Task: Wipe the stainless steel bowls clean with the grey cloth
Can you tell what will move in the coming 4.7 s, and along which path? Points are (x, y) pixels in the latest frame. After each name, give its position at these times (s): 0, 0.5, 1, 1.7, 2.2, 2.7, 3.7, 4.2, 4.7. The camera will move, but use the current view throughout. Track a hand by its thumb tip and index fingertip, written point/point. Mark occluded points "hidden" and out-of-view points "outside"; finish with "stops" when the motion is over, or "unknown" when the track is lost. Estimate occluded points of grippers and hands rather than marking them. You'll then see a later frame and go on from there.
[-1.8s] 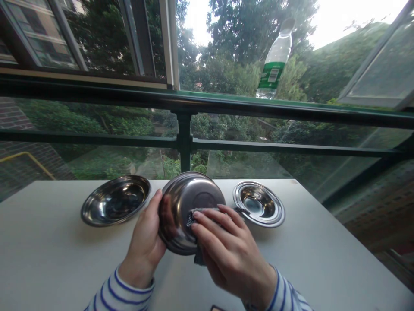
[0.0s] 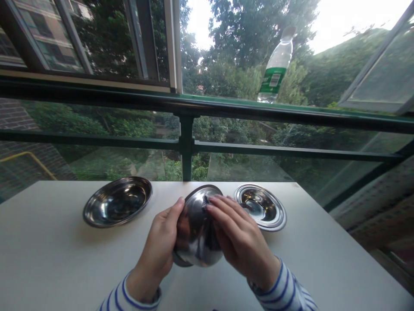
deep stainless steel bowl: (199, 225) (202, 227) (204, 229) (202, 222) (205, 228) (206, 243) (189, 214) (191, 206) (192, 209)
grey cloth: (213, 222) (223, 224) (209, 235) (236, 219) (240, 222) (221, 242) (215, 226) (216, 220) (212, 221)
left hand: (188, 201)/(191, 216) (191, 203)/(188, 229) (197, 207)/(197, 230) (178, 196)/(185, 203) (183, 198)/(188, 208) (199, 207)/(202, 226) (164, 197)/(172, 192) (162, 195)/(172, 186) (164, 199)/(173, 194)
right hand: (217, 230)/(205, 211) (228, 217)/(216, 201) (212, 240)/(199, 219) (240, 202)/(229, 191) (242, 205)/(231, 194) (223, 233)/(210, 216) (219, 228)/(206, 215) (224, 221)/(215, 204) (193, 253)/(178, 241)

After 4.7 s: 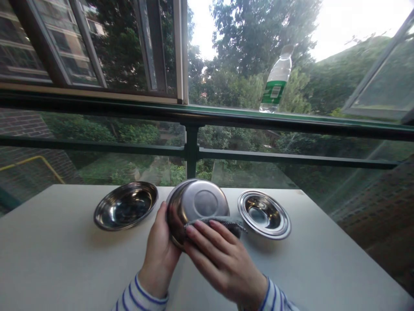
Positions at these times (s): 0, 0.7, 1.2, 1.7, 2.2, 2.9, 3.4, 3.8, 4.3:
deep stainless steel bowl: (197, 214) (198, 215) (194, 213) (201, 220) (200, 218) (200, 218) (207, 223) (206, 229) (208, 233)
grey cloth: (217, 226) (206, 232) (208, 235) (217, 229) (213, 232) (213, 234) (216, 232) (220, 233) (226, 231)
left hand: (170, 204)/(179, 199) (170, 201)/(181, 198) (163, 198)/(174, 194) (176, 202)/(185, 200) (172, 200)/(181, 197) (173, 199)/(182, 196) (183, 202)/(188, 203) (188, 205)/(192, 210) (195, 207)/(201, 213)
right hand: (198, 258)/(185, 245) (211, 248)/(198, 232) (211, 250)/(198, 235) (222, 231)/(214, 211) (209, 254)/(196, 238) (212, 251)/(200, 234) (203, 260)/(188, 243) (221, 237)/(210, 213) (229, 229)/(217, 207)

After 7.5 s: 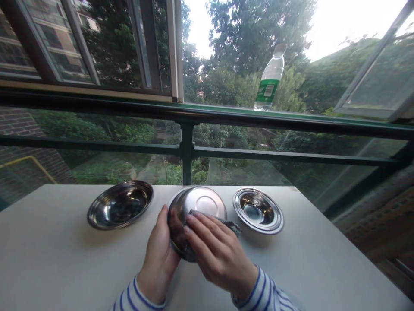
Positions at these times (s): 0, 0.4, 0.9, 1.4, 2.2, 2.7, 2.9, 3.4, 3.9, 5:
deep stainless steel bowl: (196, 217) (198, 219) (209, 231) (203, 225) (207, 235) (204, 223) (200, 219) (203, 221) (203, 229) (192, 216)
grey cloth: (207, 230) (204, 232) (226, 219) (203, 241) (219, 229) (201, 243) (205, 235) (197, 246) (222, 224) (212, 234)
right hand: (198, 247)/(184, 232) (194, 253)/(181, 241) (226, 213)/(217, 197) (200, 254)/(187, 234) (222, 222)/(212, 206) (196, 258)/(184, 237) (189, 262)/(176, 249) (195, 258)/(185, 236) (224, 216)/(216, 200) (217, 242)/(216, 219)

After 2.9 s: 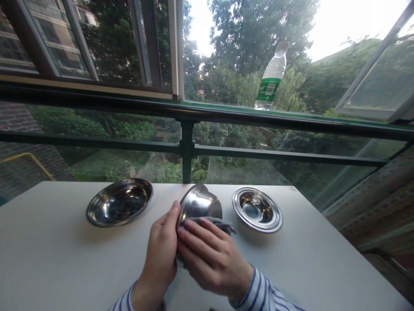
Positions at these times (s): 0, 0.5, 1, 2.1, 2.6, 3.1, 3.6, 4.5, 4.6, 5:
deep stainless steel bowl: (199, 217) (202, 219) (202, 227) (191, 214) (198, 217) (195, 216) (196, 218) (193, 217) (188, 214) (194, 221)
grey cloth: (204, 233) (196, 243) (221, 222) (211, 232) (207, 235) (199, 245) (200, 245) (200, 248) (201, 248) (203, 237)
left hand: (182, 203)/(183, 218) (188, 206)/(188, 225) (187, 206)/(184, 235) (164, 197)/(175, 190) (169, 204)/(178, 200) (167, 200)/(180, 195) (168, 200)/(179, 196) (165, 198)/(177, 194) (160, 197)/(174, 192) (169, 198)/(180, 196)
right hand: (187, 260)/(174, 247) (194, 256)/(184, 234) (223, 214)/(216, 198) (216, 240)/(215, 217) (192, 260)/(176, 240) (203, 258)/(191, 234) (206, 253)/(192, 229) (205, 262)/(189, 238) (207, 260)/(191, 238) (210, 248)/(197, 224)

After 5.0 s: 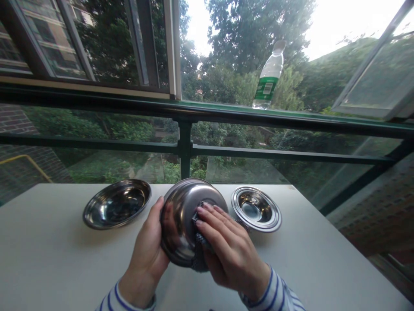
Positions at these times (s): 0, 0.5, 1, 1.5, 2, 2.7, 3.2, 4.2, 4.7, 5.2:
deep stainless steel bowl: (193, 222) (190, 219) (196, 223) (198, 225) (205, 230) (189, 216) (205, 222) (190, 214) (205, 239) (206, 233)
grey cloth: (202, 238) (211, 231) (203, 234) (201, 236) (203, 243) (223, 220) (197, 246) (198, 243) (216, 232) (200, 247)
left hand: (168, 199)/(179, 197) (163, 198)/(175, 194) (171, 200)/(180, 198) (174, 203)/(183, 201) (190, 209)/(195, 215) (161, 199)/(174, 193) (178, 205)/(187, 206) (163, 197)/(176, 194) (195, 211)/(203, 220) (193, 210)/(196, 218)
right hand: (210, 249)/(196, 225) (216, 235)/(205, 214) (209, 242)/(196, 219) (206, 247)/(194, 222) (203, 247)/(193, 222) (228, 215)/(224, 193) (196, 257)/(181, 232) (205, 246)/(192, 220) (218, 230)/(208, 207) (198, 255)/(188, 230)

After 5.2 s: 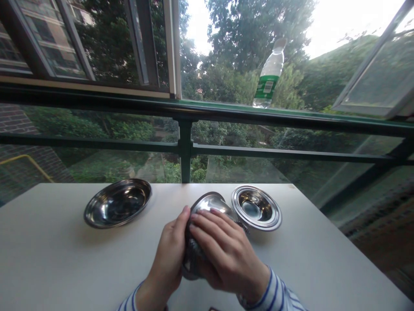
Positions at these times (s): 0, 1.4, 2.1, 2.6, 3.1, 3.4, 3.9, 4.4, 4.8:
deep stainless steel bowl: (206, 232) (202, 221) (199, 222) (192, 228) (187, 251) (198, 255) (198, 274) stops
grey cloth: (201, 245) (198, 239) (240, 206) (247, 219) (261, 251) (259, 252) (244, 245) (207, 229) (206, 224)
left hand: (193, 209)/(197, 217) (185, 206)/(194, 211) (175, 198)/(185, 203) (193, 214)/(188, 238) (205, 260)/(199, 272) (215, 280)/(208, 283) (225, 261)/(222, 256) (207, 215)/(210, 210) (202, 203)/(201, 196)
right hand: (199, 254)/(188, 229) (198, 249)/(183, 228) (243, 192)/(237, 184) (249, 196)/(238, 191) (265, 226)/(252, 217) (264, 227)/(249, 218) (251, 228)/(241, 214) (218, 223)/(215, 201) (221, 210)/(219, 208)

